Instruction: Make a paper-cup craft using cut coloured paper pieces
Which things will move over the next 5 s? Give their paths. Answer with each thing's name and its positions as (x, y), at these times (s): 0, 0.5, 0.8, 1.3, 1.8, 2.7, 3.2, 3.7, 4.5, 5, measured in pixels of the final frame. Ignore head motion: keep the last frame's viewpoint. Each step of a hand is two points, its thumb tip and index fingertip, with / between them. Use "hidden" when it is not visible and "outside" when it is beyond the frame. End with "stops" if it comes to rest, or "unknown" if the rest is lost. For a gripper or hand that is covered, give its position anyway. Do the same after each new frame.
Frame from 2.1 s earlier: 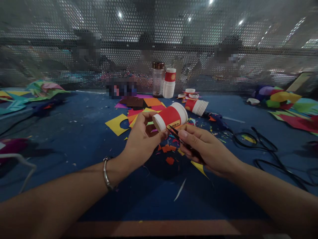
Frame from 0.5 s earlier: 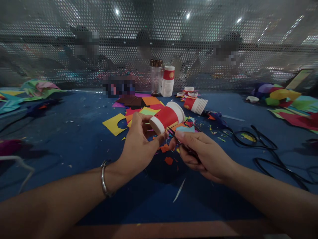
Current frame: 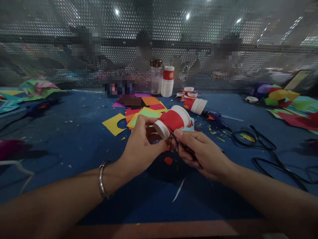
left hand: (173, 138)/(157, 124) (171, 132)/(155, 124) (171, 133)/(157, 126) (173, 133)/(160, 128) (175, 136)/(161, 127) (173, 137)/(162, 123) (169, 127)/(165, 122) (173, 134)/(162, 122) (171, 132)/(164, 129) (172, 133)/(165, 133)
right hand: (172, 129)/(175, 148) (173, 127)/(180, 148) (173, 129)/(177, 148) (174, 130)/(181, 149) (176, 132)/(183, 152) (176, 132)/(183, 152) (176, 133)/(182, 152) (175, 134)/(180, 153) (177, 135)/(185, 155) (176, 135)/(184, 154)

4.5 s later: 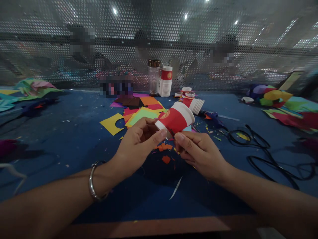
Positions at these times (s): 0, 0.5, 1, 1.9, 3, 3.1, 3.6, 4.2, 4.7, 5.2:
left hand: (168, 131)/(161, 128) (169, 132)/(162, 132) (168, 130)/(161, 123) (166, 128)/(160, 124) (165, 128)/(156, 125) (165, 128)/(155, 123) (168, 137)/(159, 128) (166, 124)/(162, 123) (170, 130)/(166, 124) (169, 133)/(163, 126)

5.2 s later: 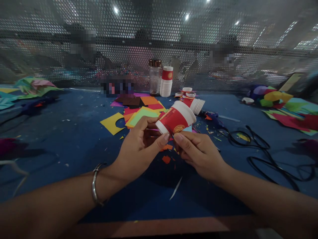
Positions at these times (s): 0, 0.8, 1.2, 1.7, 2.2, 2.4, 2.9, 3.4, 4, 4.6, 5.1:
red and white paper cup: (175, 119) (177, 121) (177, 119) (175, 119) (175, 119) (175, 119) (177, 119) (175, 120) (169, 117) (171, 115) (172, 115)
left hand: (170, 133)/(164, 126) (170, 142)/(164, 125) (170, 129)/(164, 122) (171, 131)/(162, 121) (169, 132)/(160, 122) (169, 132)/(158, 122) (172, 133)/(160, 122) (171, 134)/(159, 124) (170, 136)/(158, 125) (170, 136)/(159, 122) (171, 138)/(159, 121)

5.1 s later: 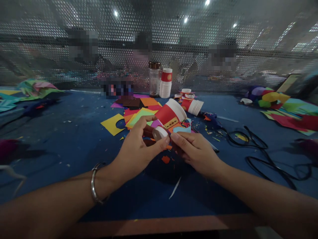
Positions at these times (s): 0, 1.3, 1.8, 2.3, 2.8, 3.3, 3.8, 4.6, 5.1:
red and white paper cup: (170, 116) (163, 123) (162, 123) (172, 96) (176, 100) stops
round white paper cup base: (160, 134) (152, 128) (152, 127) (155, 121) (159, 126) (157, 125) (159, 127) (163, 131) (163, 132)
small dark-handled scissors: hidden (183, 114) (179, 113) (182, 89) (185, 91) (183, 100) (171, 133) (175, 136) (174, 135)
left hand: (170, 138)/(159, 121) (158, 133)/(159, 119) (157, 127)/(159, 117) (162, 127)/(156, 114) (165, 131)/(162, 117) (164, 129)/(159, 116) (167, 132)/(159, 118) (172, 138)/(162, 122) (172, 137)/(162, 123)
right hand: (170, 134)/(177, 152) (177, 122)/(184, 121) (176, 120)/(176, 117) (180, 94)/(180, 94) (183, 97)/(183, 95) (175, 106)/(182, 110) (168, 138)/(177, 149) (170, 140)/(183, 152) (171, 139)/(183, 152)

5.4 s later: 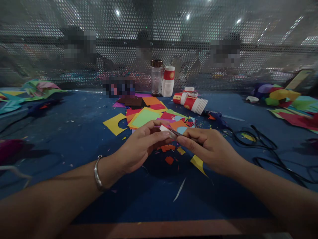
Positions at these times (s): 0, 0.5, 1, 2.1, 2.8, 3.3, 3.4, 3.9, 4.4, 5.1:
left hand: (172, 132)/(171, 126) (175, 136)/(169, 125) (174, 136)/(168, 123) (173, 136)/(161, 121) (172, 135)/(163, 120) (172, 136)/(162, 119) (172, 136)/(162, 120) (174, 136)/(163, 120) (175, 138)/(162, 121) (177, 138)/(163, 124)
right hand: (177, 138)/(189, 152) (176, 139)/(190, 152) (177, 139)/(191, 152) (177, 139)/(189, 152) (176, 140)/(188, 153) (174, 141)/(182, 153) (174, 140)/(181, 153) (174, 139)/(185, 152) (171, 140)/(185, 152) (173, 140)/(188, 154)

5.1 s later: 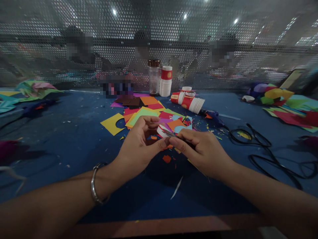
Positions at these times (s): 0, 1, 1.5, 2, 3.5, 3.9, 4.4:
round white paper cup base: (163, 132) (163, 131) (162, 131) (162, 131) (158, 132) (158, 130) (155, 125)
small dark-handled scissors: (173, 135) (173, 135) (172, 135) (173, 135) (184, 119) (184, 123) (189, 121)
left hand: (174, 137)/(160, 123) (173, 138)/(158, 120) (171, 136)/(157, 120) (171, 136)/(158, 121) (155, 122)/(164, 128) (154, 121)/(163, 120) (157, 120)/(158, 118)
right hand: (170, 139)/(185, 152) (169, 140)/(184, 152) (169, 140)/(185, 152) (171, 138)/(184, 151) (180, 121)/(183, 136) (179, 120)/(180, 135) (187, 113)/(178, 120)

